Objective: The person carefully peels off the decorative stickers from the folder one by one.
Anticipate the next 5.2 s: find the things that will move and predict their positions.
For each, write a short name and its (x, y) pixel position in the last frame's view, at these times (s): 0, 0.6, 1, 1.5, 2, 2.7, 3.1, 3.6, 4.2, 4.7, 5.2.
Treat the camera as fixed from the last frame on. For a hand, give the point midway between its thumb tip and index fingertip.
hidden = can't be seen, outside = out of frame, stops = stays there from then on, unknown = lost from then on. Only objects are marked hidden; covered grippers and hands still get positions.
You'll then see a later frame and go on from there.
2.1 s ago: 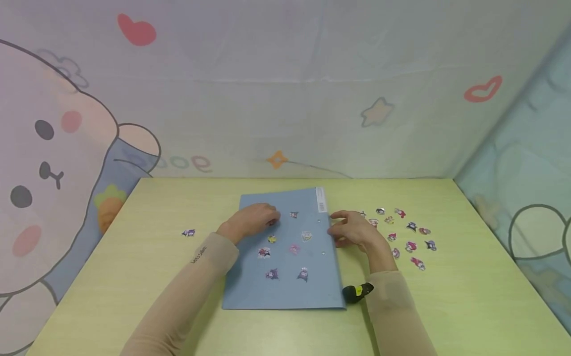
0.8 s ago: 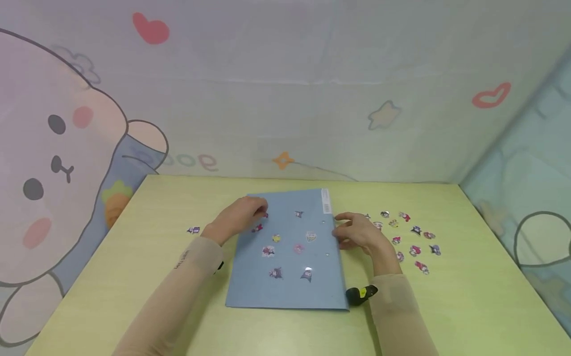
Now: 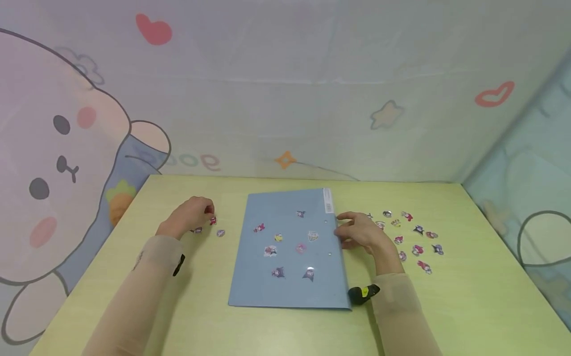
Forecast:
magenta cartoon sticker: (260, 227) (260, 227) (260, 227) (260, 227) (260, 227) (261, 228) (260, 229) (262, 228) (258, 229) (243, 223) (204, 252)
left hand: (227, 214) (225, 213) (226, 210) (254, 215) (270, 227) (271, 226) (272, 224) (273, 223) (271, 224) (254, 219) (219, 244)

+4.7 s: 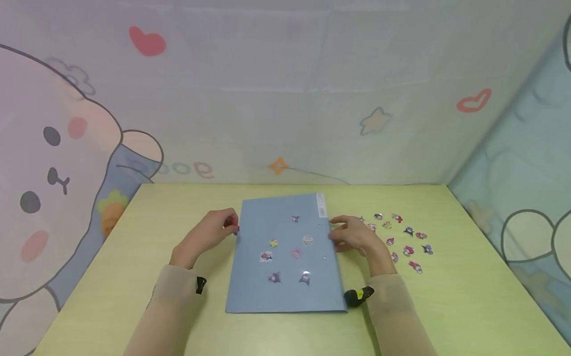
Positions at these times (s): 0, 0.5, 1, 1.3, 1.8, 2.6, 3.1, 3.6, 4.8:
magenta cartoon sticker: (237, 229) (199, 260) stops
white and pink cartoon sticker: (267, 257) (267, 257) (267, 257) (267, 257) (267, 257) (267, 257) (269, 257) (268, 258) (194, 242)
left hand: (249, 226) (214, 251) (212, 252) (210, 250) (228, 242) (276, 247) (277, 248) (278, 249) (208, 236)

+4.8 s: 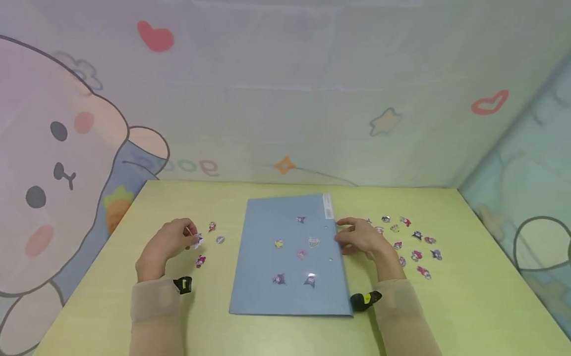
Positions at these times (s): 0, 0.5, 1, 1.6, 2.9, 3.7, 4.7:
white and pink cartoon sticker: (198, 240) (176, 255) stops
left hand: (212, 234) (190, 246) (188, 247) (193, 234) (312, 275) (315, 271) (319, 271)

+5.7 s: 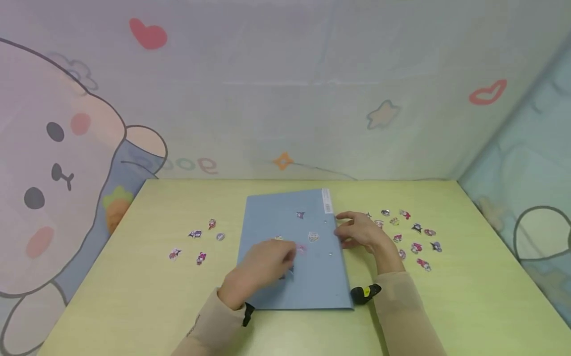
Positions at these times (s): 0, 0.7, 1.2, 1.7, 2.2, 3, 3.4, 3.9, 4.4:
dark purple character sticker: (291, 271) (208, 267) (212, 260) (213, 260) hidden hidden (210, 260) stops
left hand: (297, 256) (223, 255) (226, 248) (227, 242) (238, 242) (283, 233) stops

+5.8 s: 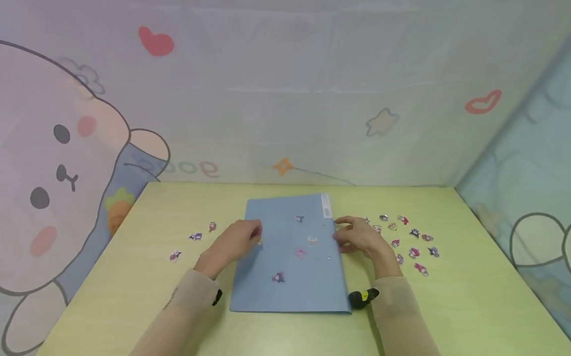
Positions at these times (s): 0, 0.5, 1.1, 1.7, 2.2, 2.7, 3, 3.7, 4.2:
yellow cartoon sticker: (260, 242) (187, 249) (178, 271) stops
left hand: (269, 235) (210, 249) (196, 261) (200, 257) (245, 261) (287, 272) (291, 273) (291, 268) (289, 268)

